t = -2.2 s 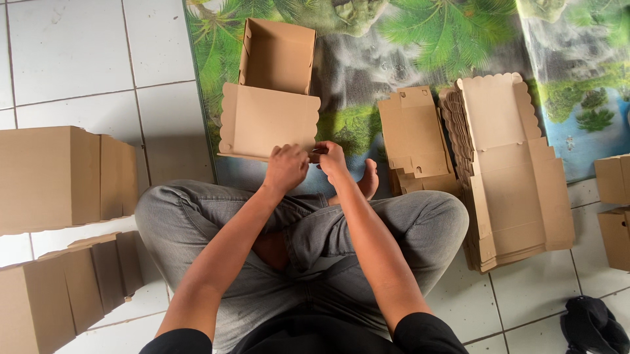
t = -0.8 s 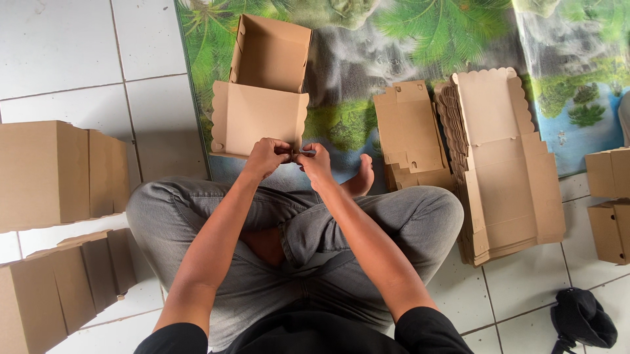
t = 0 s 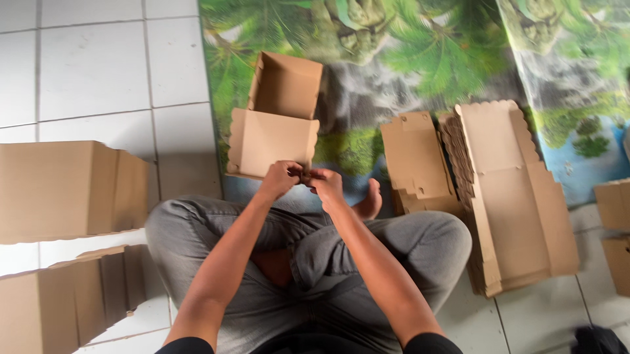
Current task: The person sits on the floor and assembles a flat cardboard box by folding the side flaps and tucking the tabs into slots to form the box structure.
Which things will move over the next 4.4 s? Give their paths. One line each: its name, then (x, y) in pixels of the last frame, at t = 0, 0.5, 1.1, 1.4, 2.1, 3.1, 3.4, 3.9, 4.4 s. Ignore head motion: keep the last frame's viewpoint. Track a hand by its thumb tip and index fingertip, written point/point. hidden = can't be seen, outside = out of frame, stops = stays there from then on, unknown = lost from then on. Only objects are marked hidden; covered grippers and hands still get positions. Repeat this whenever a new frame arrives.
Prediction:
open cardboard box with scalloped lid: (278, 116) (279, 118) (278, 118) (279, 118) (279, 119) (276, 116) (278, 116) (280, 115) (300, 118)
left hand: (297, 178)/(304, 170) (298, 183)/(305, 177) (299, 180)/(303, 176) (298, 182)/(303, 176) (298, 182)/(304, 176) (296, 177)/(300, 169) (298, 178)/(301, 169) (302, 174)/(307, 173) (287, 162)/(267, 143)
right hand: (301, 178)/(309, 173) (303, 180)/(311, 174) (299, 180)/(308, 175) (300, 181)/(308, 178) (297, 182)/(307, 180) (296, 176)/(304, 172) (301, 174)/(306, 163) (300, 168)/(306, 160) (343, 162)/(347, 146)

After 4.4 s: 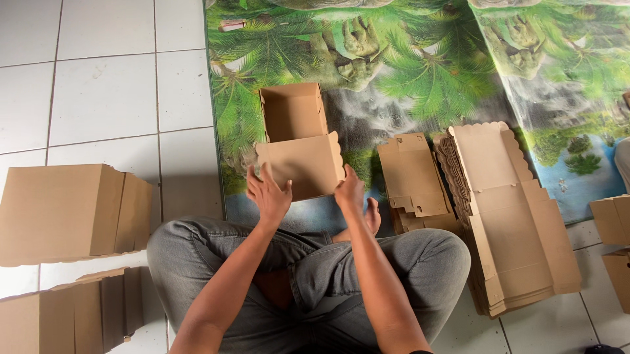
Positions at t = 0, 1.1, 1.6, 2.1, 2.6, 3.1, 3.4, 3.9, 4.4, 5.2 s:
open cardboard box with scalloped lid: (298, 141) (311, 134) (311, 133) (311, 132) (311, 132) (309, 133) stops
left hand: (287, 183)/(267, 165) (297, 197)/(288, 172) (294, 185)/(280, 175) (306, 192)/(293, 181) (303, 192)/(294, 182) (301, 199)/(294, 186) (299, 195)/(291, 185) (299, 192)/(295, 187) stops
right hand: (341, 182)/(344, 167) (299, 203)/(300, 202) (304, 189)/(304, 187) (303, 191)/(304, 190) (305, 190)/(300, 187) (304, 192)/(295, 190) (302, 192)/(293, 187) stops

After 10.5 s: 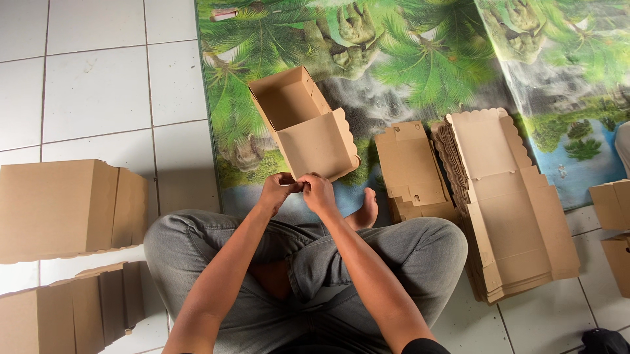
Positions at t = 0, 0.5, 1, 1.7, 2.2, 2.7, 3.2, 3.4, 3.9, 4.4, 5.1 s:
left hand: (303, 184)/(295, 176) (303, 182)/(297, 177) (302, 183)/(295, 178) (283, 176)/(279, 169) (275, 181)/(272, 180) (277, 179)/(279, 185) (272, 177)/(275, 186) (272, 177)/(277, 184) (279, 177)/(280, 178) (273, 175)/(279, 176) (278, 168)/(272, 170)
right hand: (306, 184)/(297, 184) (304, 184)/(296, 180) (308, 185)/(297, 181) (329, 169)/(339, 159) (332, 167)/(339, 159) (339, 168)/(342, 163) (344, 175)/(345, 167) (343, 174)/(346, 167) (344, 169)/(345, 161) (339, 171)/(341, 162) (333, 170)/(337, 163)

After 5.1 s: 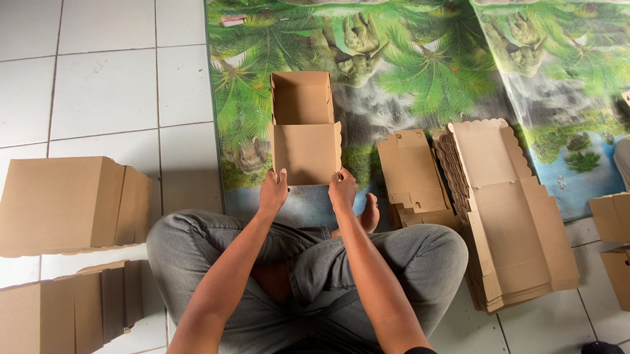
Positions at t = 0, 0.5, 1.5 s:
open cardboard box with scalloped lid: (304, 126) (304, 128) (283, 126)
left hand: (282, 171)/(275, 173) (282, 171)/(274, 172) (272, 158)/(250, 155)
right hand: (336, 175)/(340, 168) (335, 173)/(340, 169) (324, 166)/(319, 163)

